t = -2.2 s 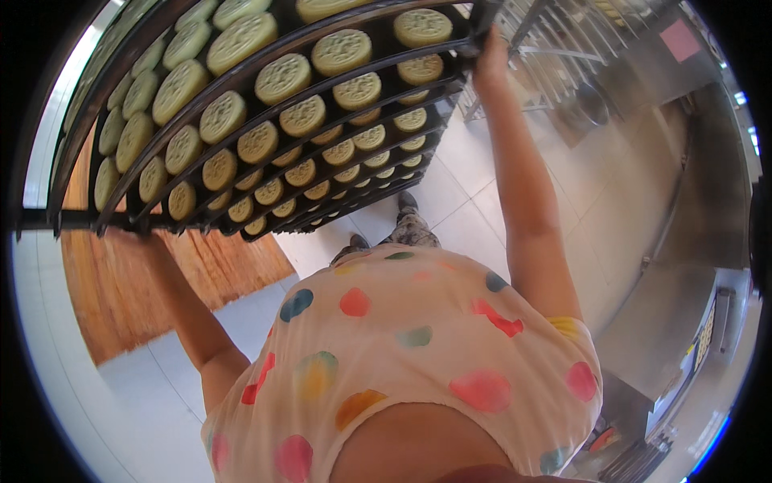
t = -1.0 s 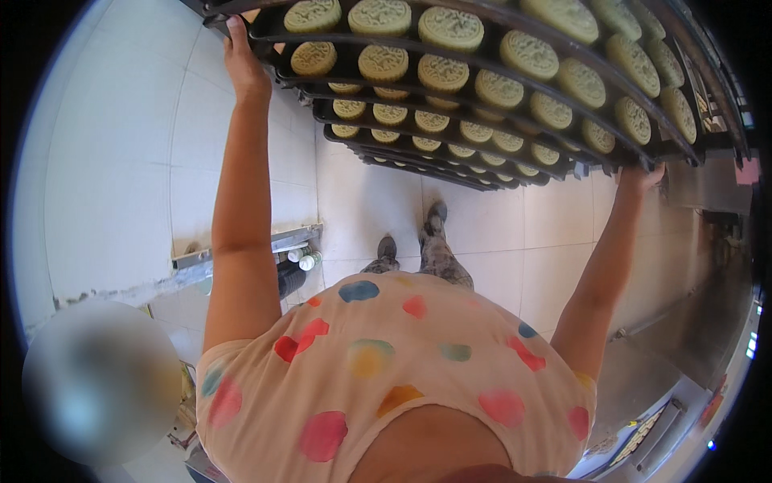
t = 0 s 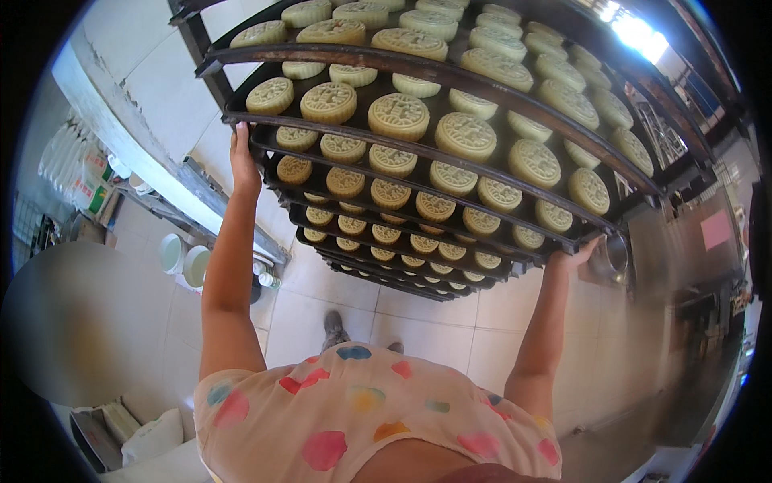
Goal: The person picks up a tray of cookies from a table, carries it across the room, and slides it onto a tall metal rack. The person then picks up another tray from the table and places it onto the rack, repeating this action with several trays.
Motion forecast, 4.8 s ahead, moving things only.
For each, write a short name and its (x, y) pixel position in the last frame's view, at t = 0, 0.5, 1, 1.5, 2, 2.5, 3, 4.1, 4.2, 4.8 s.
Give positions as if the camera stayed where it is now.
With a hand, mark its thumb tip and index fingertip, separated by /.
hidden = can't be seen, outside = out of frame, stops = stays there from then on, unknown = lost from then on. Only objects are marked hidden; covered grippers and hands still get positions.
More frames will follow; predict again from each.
tall black wheeled tray rack: (428, 139) (402, 170) (473, 242) (440, 357) stops
black baking tray of cookies: (416, 163) (416, 163) (416, 163) (408, 202) (409, 202) (400, 302) (455, 438) outside stops
left hand: (240, 124)/(252, 119) (230, 154)/(242, 141) (229, 153)/(240, 144) (295, 204)/(309, 199) (302, 206)/(308, 196) (229, 258)/(261, 261) (323, 384)/(348, 378) outside outside outside/(543, 479)
right hand: (596, 235)/(590, 216) (590, 237)/(589, 220) (590, 227)/(583, 214) (517, 246)/(508, 238) (507, 235)/(504, 227) (496, 394)/(497, 390) outside unknown

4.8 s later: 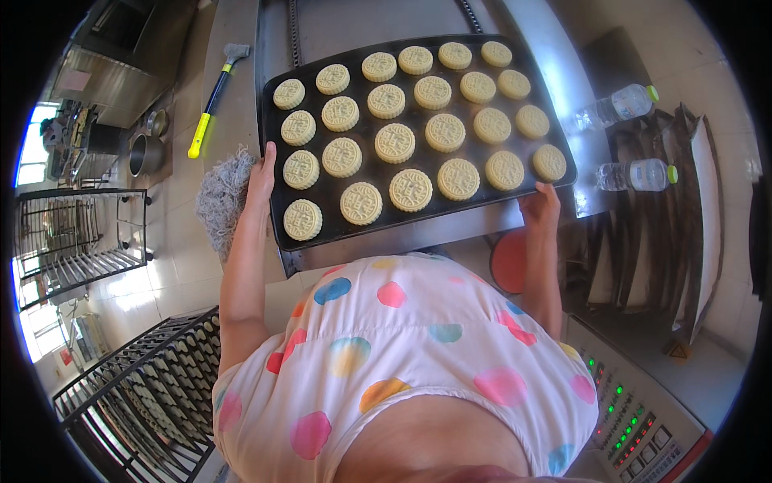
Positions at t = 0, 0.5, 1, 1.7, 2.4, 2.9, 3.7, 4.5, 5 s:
black baking tray of cookies: (416, 133) (413, 126) (405, 124) (408, 121) (417, 126) (395, 60) (383, 17) (361, 12) (361, 12)
left hand: (271, 143)/(278, 150) (279, 174)/(289, 178) (295, 239)/(319, 244) (303, 239)/(328, 243) (310, 230)/(327, 237) (293, 142)/(304, 150) (301, 86)/(312, 90) (246, 314)/(252, 302) (237, 408)/(237, 401)
right hand: (540, 184)/(535, 169) (504, 184)/(498, 206) (374, 72)/(380, 44) (367, 74)/(363, 50) (543, 185)/(534, 194) (510, 101)/(506, 108) (489, 52)/(487, 55) (306, 179)/(302, 179) (195, 354)/(197, 356)

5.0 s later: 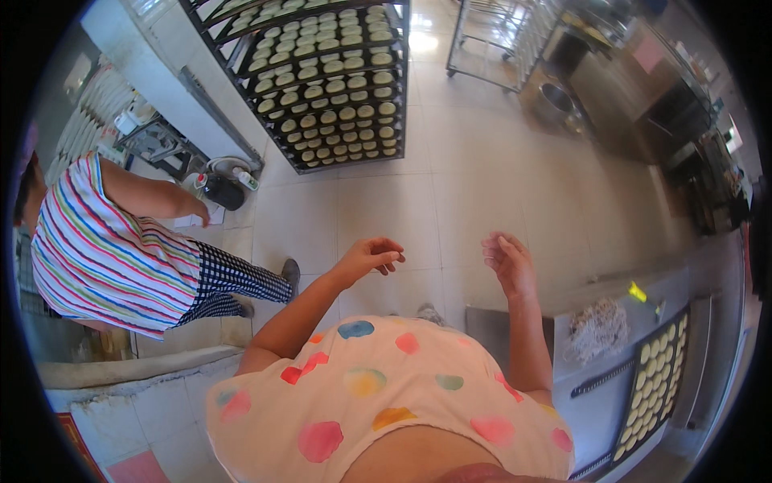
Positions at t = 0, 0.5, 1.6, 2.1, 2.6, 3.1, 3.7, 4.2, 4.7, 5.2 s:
browned baking tray of cookies: hidden (319, 56) (298, 48) (313, 82) (391, 186) (401, 222) (384, 196) (388, 205) (393, 211) (388, 205)
round patterned cookie: hidden hidden (326, 236) (326, 236) (326, 236) (326, 236) (326, 236) (326, 236) (326, 236) (338, 247)
left hand: (397, 254)/(402, 252) (301, 116)/(306, 115) (247, 103)/(256, 103) (230, 111)/(242, 116) (329, 99)/(342, 110) (408, 101)/(419, 113) (416, 106)/(423, 127) (417, 118)/(422, 133) (393, 124)/(399, 130) (372, 125)/(375, 137)
right hand: (505, 240)/(496, 236) (422, 102)/(413, 105) (387, 75)/(388, 71) (389, 136)/(398, 132) (392, 287)/(408, 287) (327, 299)/(335, 304) (306, 276)/(316, 284) (311, 279)/(327, 284) (315, 248)/(325, 258) (331, 248)/(353, 249)

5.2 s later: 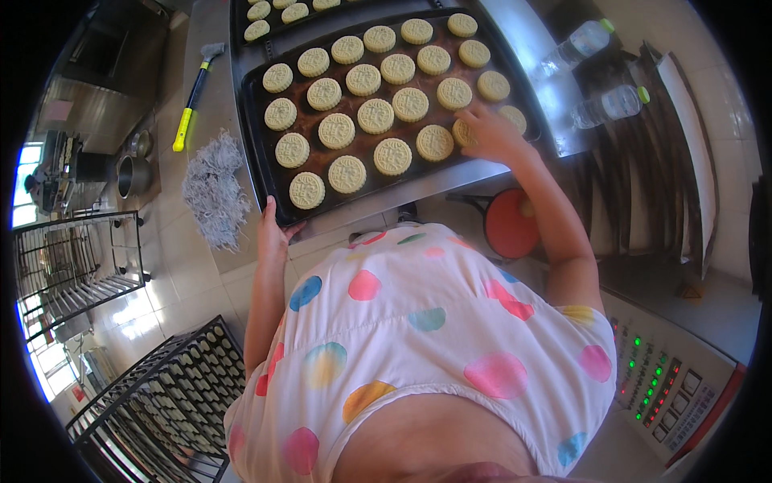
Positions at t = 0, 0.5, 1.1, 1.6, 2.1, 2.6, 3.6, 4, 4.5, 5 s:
browned baking tray of cookies: (386, 106) (387, 104) (377, 93) stops
round patterned cookie: (433, 60) (433, 60) (429, 57) (427, 59) (426, 53) stops
left hand: (269, 198)/(281, 198) (270, 198)/(281, 200) (239, 214)/(237, 212) (243, 216)/(241, 214) (244, 217)/(242, 215) (244, 221)/(243, 217) (246, 225)/(245, 222) (246, 229)/(245, 226) (247, 232)/(245, 229) (246, 234)/(245, 232)
right hand: (467, 148)/(460, 115) (465, 143)/(463, 116) (433, 69)/(431, 41) (431, 76)/(420, 50) (400, 79)/(391, 49) (395, 81)/(388, 57) (407, 112)/(402, 86) (412, 40)/(411, 15) (409, 38)/(410, 18) (371, 48)/(363, 24)

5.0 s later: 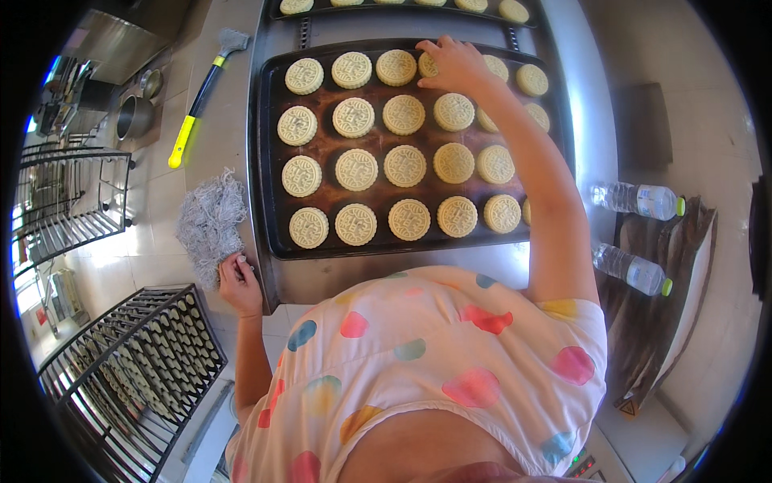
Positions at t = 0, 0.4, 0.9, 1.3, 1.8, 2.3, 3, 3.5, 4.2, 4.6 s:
browned baking tray of cookies: (420, 145) (420, 145) (420, 145) (420, 145) (420, 145) (420, 145) (420, 145) (420, 145) (412, 97) (408, 77)
round patterned cookie: (351, 70) (351, 70) (351, 70) (354, 63) (365, 60) (348, 63) (340, 59) (333, 45) stops
round patterned cookie: (304, 76) (304, 76) (304, 76) (304, 76) (307, 70) (293, 64) stops
left hand: (239, 259)/(238, 256) (241, 259)/(240, 256) (241, 259)/(240, 256) (245, 260)/(243, 256) (246, 262)/(245, 257) (246, 263)/(244, 257) (245, 264)/(244, 258) (269, 265)/(270, 260) (309, 183)/(317, 194) (305, 156)/(315, 163)
right hand: (425, 80)/(424, 46) (433, 73)/(436, 45) (458, 53)/(469, 35) (319, 80)/(324, 45) (303, 83)/(308, 52) (319, 68)/(326, 37) (341, 70)/(344, 39) (469, 145)/(477, 138) (503, 173)/(499, 174) (498, 153)/(492, 154)

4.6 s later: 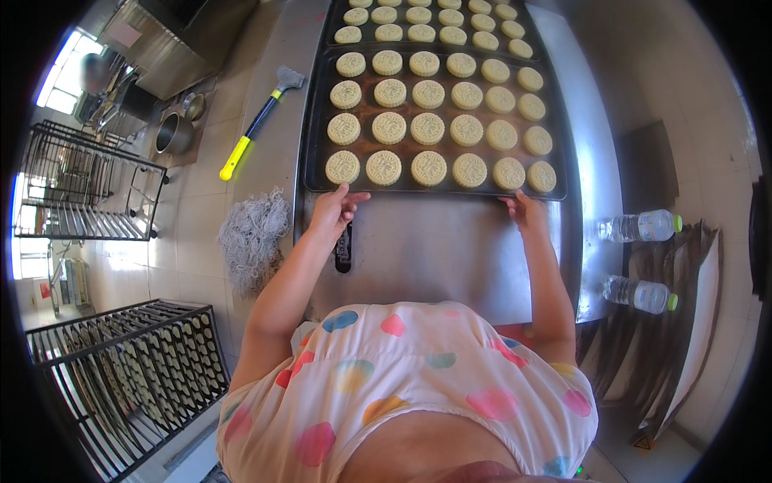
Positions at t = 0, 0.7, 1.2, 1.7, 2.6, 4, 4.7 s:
browned baking tray of cookies: (440, 117) (440, 110) (411, 120) stops
browned baking tray of cookies: hidden hidden hidden hidden (147, 383) (197, 400) (312, 389)
left hand: (345, 182)/(354, 190) (356, 188)/(368, 194) (300, 323)/(314, 320) (228, 423)/(233, 415) (169, 415)/(170, 413) (198, 439)/(205, 431) (205, 367)/(218, 352)
right hand: (518, 190)/(513, 191) (518, 178)/(517, 177) (465, 232)/(460, 225) (200, 351)/(199, 350) (146, 348)/(148, 348) (214, 395)/(212, 386) (415, 426)/(419, 416)

